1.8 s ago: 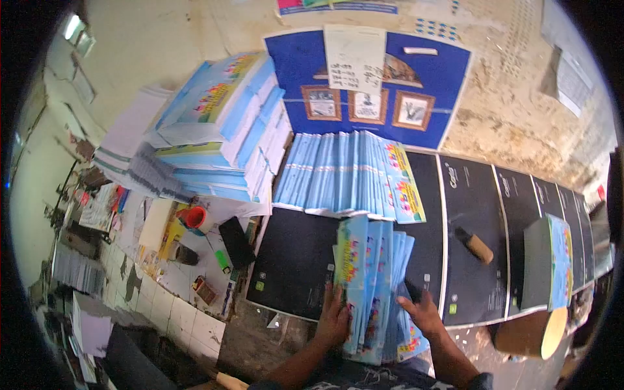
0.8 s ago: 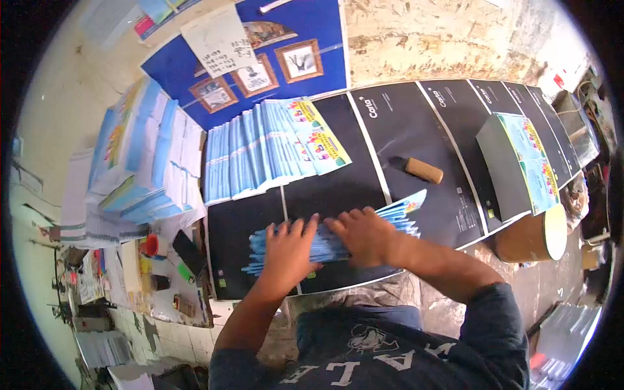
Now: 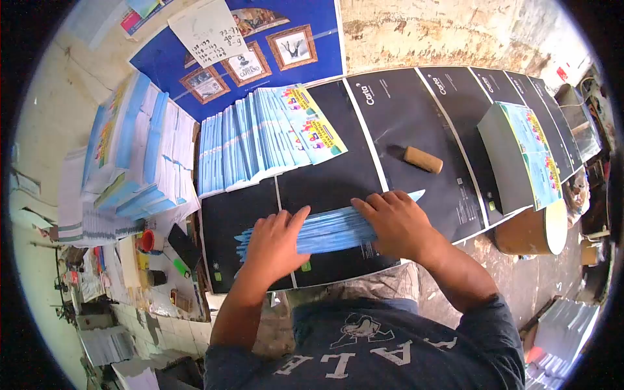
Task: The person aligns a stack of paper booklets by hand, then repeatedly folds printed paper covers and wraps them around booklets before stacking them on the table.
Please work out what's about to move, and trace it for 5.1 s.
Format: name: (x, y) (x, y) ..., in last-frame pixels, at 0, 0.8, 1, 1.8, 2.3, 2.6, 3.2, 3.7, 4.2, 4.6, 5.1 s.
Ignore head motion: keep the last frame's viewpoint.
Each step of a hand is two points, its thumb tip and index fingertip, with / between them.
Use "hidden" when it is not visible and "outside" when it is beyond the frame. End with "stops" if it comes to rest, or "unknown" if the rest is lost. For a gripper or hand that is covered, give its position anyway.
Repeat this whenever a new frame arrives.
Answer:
stack of folded blue booklet covers: (330, 230) (331, 238) (329, 240) (330, 244) (322, 239) (312, 238) (326, 222) (350, 225) (350, 208) (350, 225) (346, 227)
left hand: (307, 254)/(304, 210) (321, 273)/(314, 219) (326, 279)/(311, 224) (317, 256)/(306, 243) (277, 258)/(271, 240) (261, 275)/(238, 229) (294, 238)/(281, 197) (297, 239)/(282, 222) (296, 228)/(280, 216) (311, 257)/(284, 222) (302, 263)/(283, 223)
right hand: (374, 241)/(358, 201) (343, 289)/(340, 238) (337, 288)/(338, 238) (355, 245)/(347, 223) (374, 239)/(369, 221) (377, 248)/(368, 220) (370, 250)/(348, 209) (408, 240)/(406, 195) (432, 175)/(394, 169) (429, 196)/(412, 177) (283, 275)/(278, 223)

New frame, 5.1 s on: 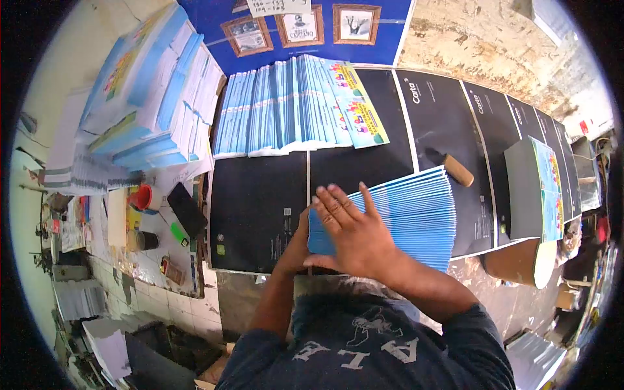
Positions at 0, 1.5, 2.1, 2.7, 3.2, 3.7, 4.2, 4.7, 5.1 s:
stack of folded blue booklet covers: (390, 222) (368, 211) (356, 256) (371, 236) (372, 232) (349, 231) (353, 229) (372, 222) (365, 214)
left hand: (334, 252)/(314, 204) (316, 229)/(301, 206) (260, 235)/(261, 219) (305, 246)/(285, 223) (301, 237)/(292, 223) stops
right hand: (314, 263)/(319, 204) (413, 235)/(429, 196) (452, 262)/(425, 222) (427, 248)/(440, 211) (427, 247)/(437, 215) (441, 219)/(439, 216) (438, 225)/(436, 214) (412, 264)/(442, 213) (410, 239)/(431, 185)

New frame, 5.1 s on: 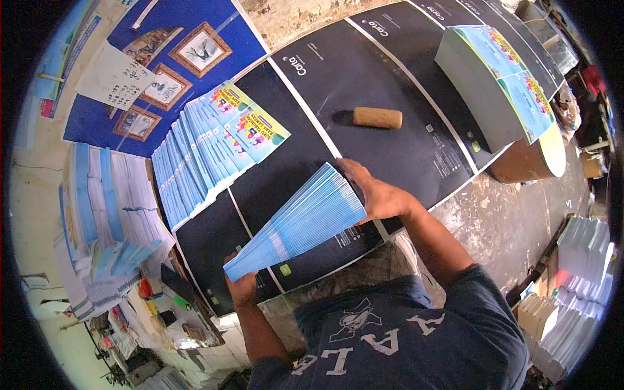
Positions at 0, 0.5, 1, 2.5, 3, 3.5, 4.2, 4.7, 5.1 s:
stack of folded blue booklet covers: (293, 222) (301, 237) (301, 235) (279, 251) (264, 245) (260, 247) (260, 254) (277, 255) (289, 244)
left hand: (256, 262)/(243, 256) (275, 280)/(252, 264) (269, 264)/(256, 258) (237, 223)/(231, 229) (224, 222)/(224, 230) (222, 221)/(225, 229) (203, 246)/(210, 243) (314, 264)/(284, 221) (309, 256)/(289, 216)
right hand: (349, 224)/(342, 157) (365, 236)/(352, 184) (363, 228)/(356, 188) (233, 248)/(218, 222) (255, 245)/(239, 212) (268, 259)/(265, 221) (294, 261)/(298, 239) (321, 264)/(306, 233) (380, 212)/(378, 203)

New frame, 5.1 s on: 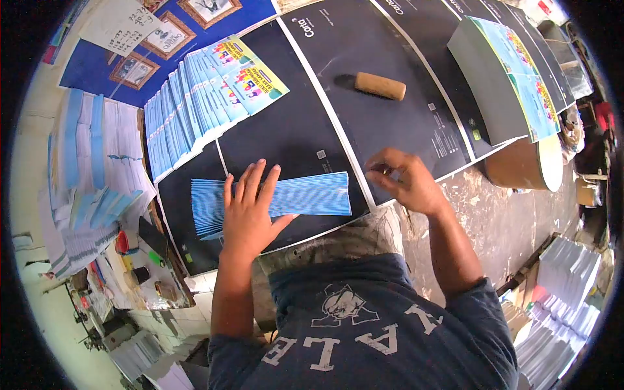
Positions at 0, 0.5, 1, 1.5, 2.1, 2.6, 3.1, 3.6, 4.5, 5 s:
stack of folded blue booklet covers: (271, 199) (271, 200) (272, 200) (271, 199) (272, 201) (271, 193) (246, 145) (321, 76) (310, 89) (319, 76)
single printed blue and yellow cover: hidden hidden hidden hidden hidden (330, 161) (465, 109) (464, 143) (453, 117) (232, 198)
left hand: (290, 215)/(275, 168) (291, 217)/(275, 170) (292, 217)/(275, 169) (291, 216)/(276, 168) (293, 216)/(289, 173) (292, 210)/(271, 161) (240, 138)/(222, 137) (310, 45)/(303, 62) (300, 53)/(271, 75) (231, 221)/(261, 210)
right hand: (372, 175)/(371, 167) (349, 171)/(349, 165) (342, 175)/(346, 166) (337, 169)/(341, 170) (335, 173)/(328, 159) (362, 144)/(360, 131) (520, 156)/(516, 152) (504, 185)/(501, 180) (483, 188)/(482, 174) (317, 189)/(305, 192)

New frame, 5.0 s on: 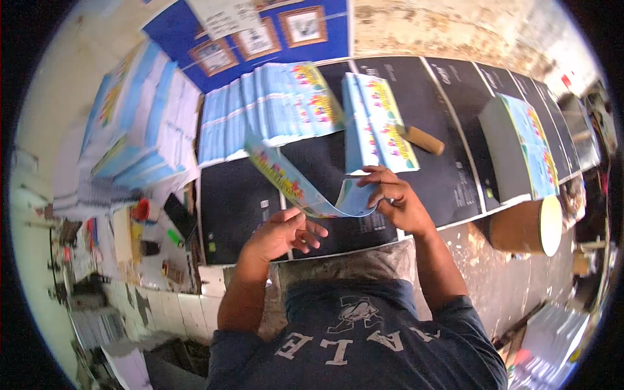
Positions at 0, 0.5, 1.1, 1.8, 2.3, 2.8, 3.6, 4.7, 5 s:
single printed blue and yellow cover: (307, 193) (298, 216) (300, 203) (296, 203) (297, 204) (289, 199) (295, 203) stops
left hand: (299, 212)/(319, 213) (282, 237)/(277, 223) (284, 211)/(284, 207) (278, 204)/(269, 197) (283, 215)/(277, 198) (273, 199)/(270, 194) (280, 208)/(272, 192) (289, 240)/(277, 195) (290, 242)/(281, 195)
right hand: (378, 203)/(371, 203) (320, 174)/(319, 165) (304, 197)/(305, 193) (293, 191)/(304, 173) (294, 192)/(306, 174) (283, 191)/(289, 176) (291, 187)/(305, 171) (292, 187)/(304, 177) (316, 216)/(324, 189)

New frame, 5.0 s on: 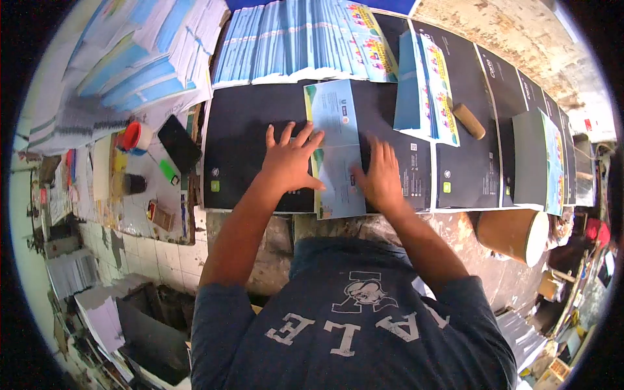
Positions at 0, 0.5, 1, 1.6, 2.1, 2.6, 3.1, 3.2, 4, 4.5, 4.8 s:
stack of folded blue booklet covers: (426, 86) (426, 86) (426, 86) (426, 86) (426, 86) (426, 86) (418, 84) (418, 83) (383, 172) (391, 159) (391, 158)
single printed blue and yellow cover: (336, 147) (337, 147) (337, 147) (346, 148) (367, 102) (374, 41) (402, 58) stops
right hand: (356, 167)/(373, 139) (350, 112)/(368, 100) (352, 92)/(370, 91) (359, 173)/(376, 163) (366, 205)/(378, 158) (441, 143)/(462, 123) (428, 131)/(435, 119) (428, 133)/(436, 119) (429, 203)/(448, 157) (428, 197)/(451, 156) (428, 197)/(448, 158)

